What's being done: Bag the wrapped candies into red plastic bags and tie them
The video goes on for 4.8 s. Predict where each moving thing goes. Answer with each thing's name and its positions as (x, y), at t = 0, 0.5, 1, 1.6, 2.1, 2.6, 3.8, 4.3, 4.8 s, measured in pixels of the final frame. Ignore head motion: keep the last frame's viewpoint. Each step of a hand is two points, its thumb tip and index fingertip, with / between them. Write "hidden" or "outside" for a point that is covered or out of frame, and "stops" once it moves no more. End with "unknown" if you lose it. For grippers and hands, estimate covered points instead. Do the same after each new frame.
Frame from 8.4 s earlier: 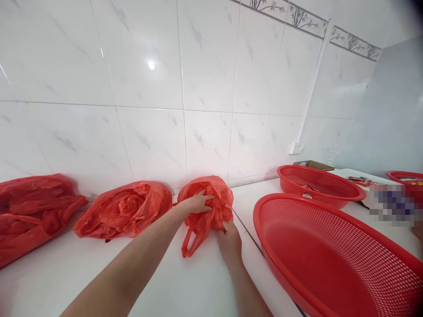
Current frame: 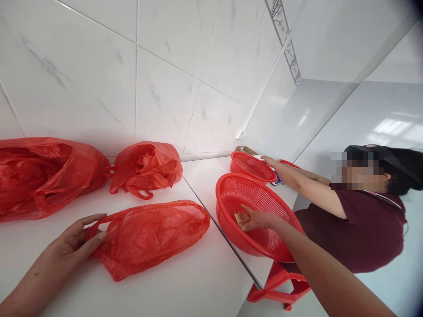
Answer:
red plastic bag: hidden hidden (158, 236) (156, 238) (157, 237) (156, 237) (157, 237) (153, 244) (158, 223)
small red and gold wrapped candy: hidden hidden hidden (231, 221) (227, 216) (225, 212) (179, 224) (179, 224) (174, 218)

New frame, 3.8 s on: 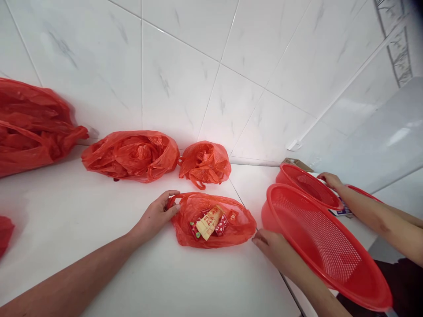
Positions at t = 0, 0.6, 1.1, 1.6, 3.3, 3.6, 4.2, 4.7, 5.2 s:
red plastic bag: (213, 221) (211, 225) (231, 209) (241, 208) (211, 205) (205, 215) (199, 229) (202, 235) (202, 233)
bunch of wrapped candies with a yellow packet: (209, 224) (209, 224) (227, 217) hidden hidden hidden hidden hidden hidden
small red and gold wrapped candy: (233, 216) (233, 216) (241, 210) hidden hidden hidden hidden hidden hidden
left hand: (180, 204)/(180, 195) (181, 203)/(182, 192) (205, 152)/(205, 132) (198, 144)/(196, 121) (205, 206)/(207, 182) (194, 193)/(200, 194) (197, 197)/(197, 203) (210, 211)/(205, 192) (198, 195)/(202, 202)
right hand: (256, 238)/(262, 248) (245, 221)/(244, 220) (280, 203)/(279, 208) (307, 191)/(301, 186) (233, 188)/(225, 190) (228, 192)/(226, 194) (205, 201)/(199, 193) (206, 199)/(204, 206) (215, 203)/(198, 200)

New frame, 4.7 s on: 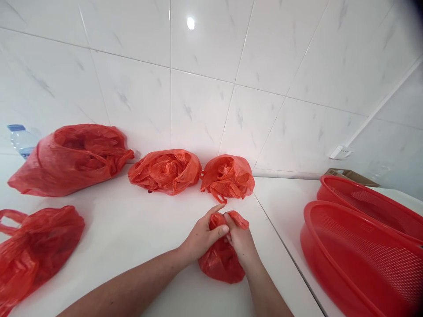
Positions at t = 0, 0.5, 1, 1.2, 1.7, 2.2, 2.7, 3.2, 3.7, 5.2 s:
red plastic bag: (221, 254) (216, 250) (223, 257) (226, 253) (240, 235) (244, 233) (201, 273) (46, 243) (22, 243) (63, 230)
left hand: (228, 227)/(224, 206) (216, 209)/(221, 217) (224, 225)/(221, 225) (220, 222)/(217, 218) (220, 225)/(217, 234) (222, 226)/(221, 210) (210, 244)/(212, 242) (98, 244)/(101, 208) (106, 236)/(106, 216) (211, 201)/(212, 198)
right hand: (225, 213)/(223, 222) (232, 218)/(216, 214) (223, 226)/(218, 222) (227, 230)/(221, 213) (255, 217)/(252, 214) (260, 214)/(255, 214) (234, 219)/(231, 217) (231, 223)/(229, 222) (230, 222)/(227, 223) (232, 205)/(236, 190)

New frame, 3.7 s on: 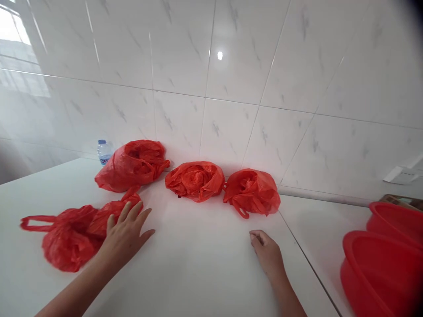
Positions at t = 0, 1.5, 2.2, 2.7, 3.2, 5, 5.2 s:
red plastic bag: (116, 216) (136, 211) stops
red plastic bag: hidden (242, 211) (241, 229) (250, 247) (250, 226) (244, 245) (241, 243)
left hand: (150, 226)/(150, 210) (235, 211)/(235, 208) (215, 205)/(220, 214) (220, 207)/(217, 213) (268, 314)/(267, 251) unknown
right hand: (252, 236)/(249, 237) (255, 220)/(259, 204) (251, 236)/(241, 247) unknown

